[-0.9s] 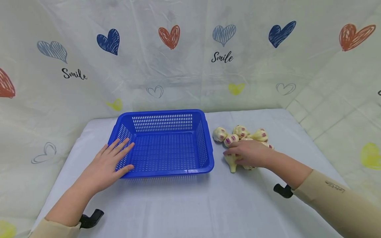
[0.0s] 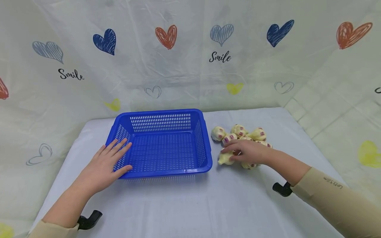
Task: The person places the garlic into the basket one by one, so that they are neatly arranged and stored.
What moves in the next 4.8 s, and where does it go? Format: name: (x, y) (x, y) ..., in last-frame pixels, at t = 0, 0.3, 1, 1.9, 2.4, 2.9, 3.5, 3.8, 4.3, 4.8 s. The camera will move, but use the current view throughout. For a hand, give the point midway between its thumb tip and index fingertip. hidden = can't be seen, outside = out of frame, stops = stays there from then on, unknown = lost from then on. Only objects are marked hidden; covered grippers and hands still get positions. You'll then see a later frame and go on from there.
garlic bulb: (227, 158) (226, 157) (227, 157) (227, 156) (227, 156) (228, 156) (227, 140) (225, 132) (205, 125) (187, 128)
right hand: (231, 157) (231, 157) (235, 158) (233, 152) (229, 150) (231, 150) (232, 134) (231, 124) (211, 119) (191, 122)

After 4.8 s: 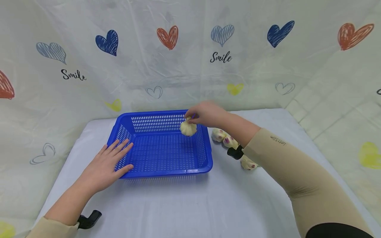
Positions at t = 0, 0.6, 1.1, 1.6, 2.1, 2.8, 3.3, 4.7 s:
right hand: (192, 122) (189, 127) (191, 128) (189, 126) (193, 122) (222, 133) (223, 134) (219, 133)

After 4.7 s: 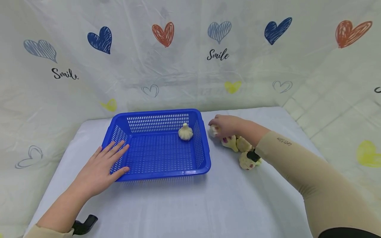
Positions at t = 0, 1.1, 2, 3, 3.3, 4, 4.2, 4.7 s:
garlic bulb: (214, 131) (217, 133) (218, 132) (212, 117) (201, 121) (189, 141) (188, 144) (187, 147)
right hand: (217, 132) (224, 130) (228, 128) (221, 110) (209, 113) (193, 136) (191, 139) (191, 142)

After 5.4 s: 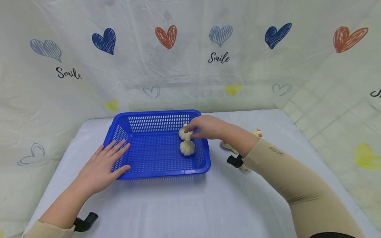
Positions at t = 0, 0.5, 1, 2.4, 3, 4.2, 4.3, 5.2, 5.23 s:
garlic bulb: (245, 168) (245, 168) (245, 168) (246, 163) (246, 163) (235, 162) stops
right hand: (193, 136) (209, 134) (241, 150) (248, 164) (246, 163) (235, 163) (236, 163) (247, 158) (247, 158)

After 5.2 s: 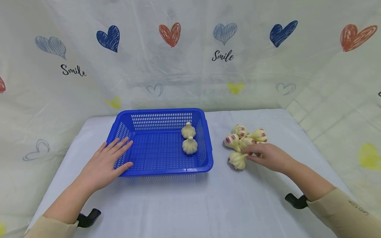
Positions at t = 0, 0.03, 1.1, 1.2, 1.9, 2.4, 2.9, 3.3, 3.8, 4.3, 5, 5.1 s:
garlic bulb: (237, 161) (237, 161) (227, 139) (222, 138) (196, 145) (192, 158) (191, 161) stops
right hand: (250, 158) (250, 158) (236, 132) (231, 131) (201, 139) (195, 153) (195, 158) (195, 155) (201, 144) (224, 138) (237, 141) (236, 141)

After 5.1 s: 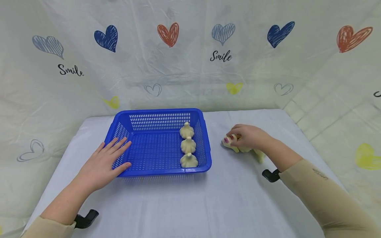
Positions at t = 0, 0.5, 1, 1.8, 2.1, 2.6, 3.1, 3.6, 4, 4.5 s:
garlic bulb: (230, 141) (229, 142) (227, 146) (227, 153) (227, 153) (227, 153) (227, 153) (227, 152) (227, 150) (222, 133)
right hand: (234, 141) (231, 143) (229, 146) (228, 153) (227, 153) (228, 154) (234, 151) (239, 148) (238, 145) (231, 125)

